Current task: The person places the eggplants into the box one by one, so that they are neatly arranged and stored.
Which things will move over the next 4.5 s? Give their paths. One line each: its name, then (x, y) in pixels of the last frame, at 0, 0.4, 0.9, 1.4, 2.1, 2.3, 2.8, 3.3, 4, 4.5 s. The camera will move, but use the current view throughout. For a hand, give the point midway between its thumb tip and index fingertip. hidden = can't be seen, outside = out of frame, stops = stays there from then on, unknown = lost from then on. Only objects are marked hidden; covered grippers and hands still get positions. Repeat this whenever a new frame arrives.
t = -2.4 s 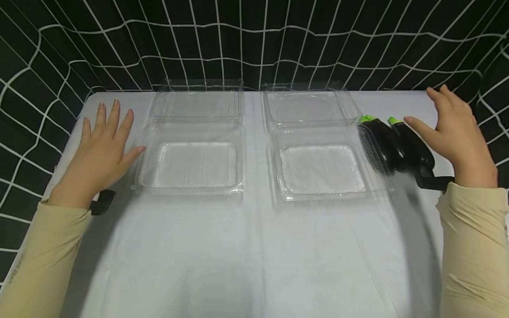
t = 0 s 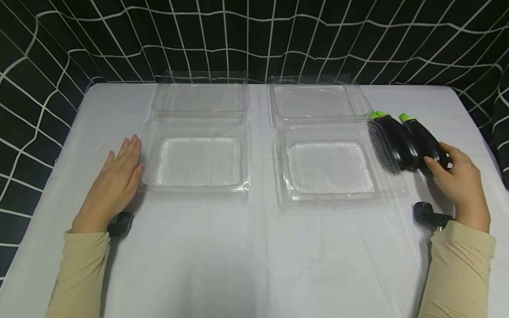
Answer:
dark purple eggplant with green stem: (425, 142) (428, 142) (427, 142) (438, 138) (448, 122) (448, 118) (440, 112) (433, 108) (422, 107) (413, 106)
right hand: (431, 150) (432, 151) (434, 154) (444, 151) (452, 140) (453, 137) (450, 130) (443, 128) (434, 127) (425, 126)

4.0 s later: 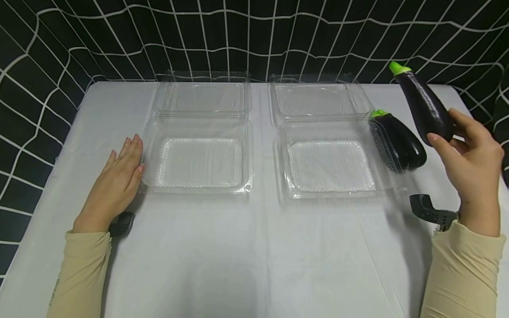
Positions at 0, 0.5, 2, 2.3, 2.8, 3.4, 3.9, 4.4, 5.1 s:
dark purple eggplant with green stem: (424, 105) (415, 104) (382, 109) (377, 109) (364, 112) (341, 111) (314, 114) (288, 121) (260, 130)
right hand: (436, 125) (427, 124) (396, 129) (391, 131) (379, 133) (361, 132) (339, 133) (316, 137) (292, 143)

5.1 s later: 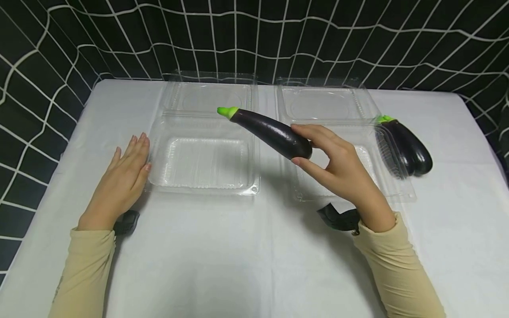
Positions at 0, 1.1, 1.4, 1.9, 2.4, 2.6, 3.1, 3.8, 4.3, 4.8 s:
dark purple eggplant with green stem: (269, 132) (225, 153) (220, 155) (214, 159) (208, 165) (207, 167) (208, 169) stops
right hand: (300, 146) (260, 161) (255, 163) (249, 166) (243, 169) (241, 171) stops

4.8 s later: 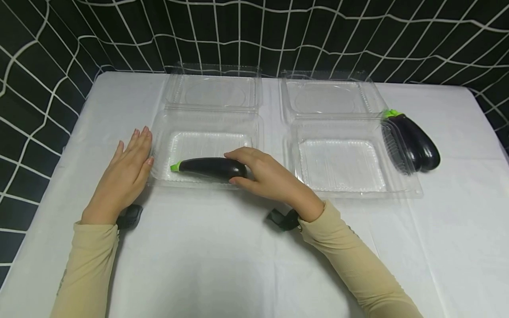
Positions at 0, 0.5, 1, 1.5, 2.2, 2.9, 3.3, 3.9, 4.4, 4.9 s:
right hand: (242, 168) (242, 166) (251, 160) (266, 154) (291, 146) (314, 141) (322, 138) (340, 135) (349, 133) (367, 129)

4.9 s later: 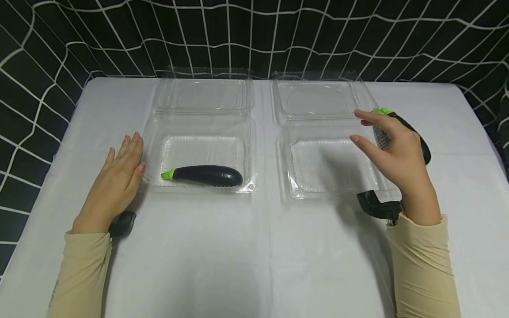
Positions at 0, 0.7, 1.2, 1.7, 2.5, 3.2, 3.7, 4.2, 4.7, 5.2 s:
right hand: (357, 128) (386, 126) (404, 125) (416, 127) (430, 132) (435, 139) (426, 144) (420, 147) stops

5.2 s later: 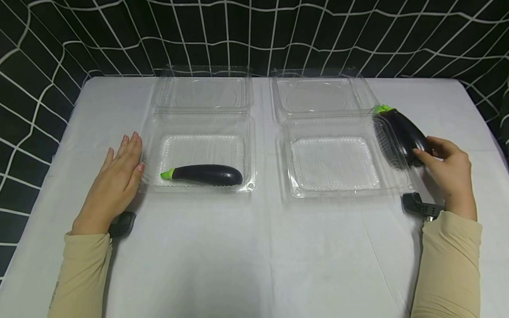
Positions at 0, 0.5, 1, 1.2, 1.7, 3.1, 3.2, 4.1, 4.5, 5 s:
dark purple eggplant with green stem: (410, 133) (410, 133) (409, 133) (409, 132) (410, 132) (442, 109) (444, 107) (410, 102) (409, 102) (402, 101)
right hand: (419, 145) (418, 145) (416, 145) (416, 145) (418, 146) (450, 129) (451, 127) (422, 123) (421, 122) (416, 122)

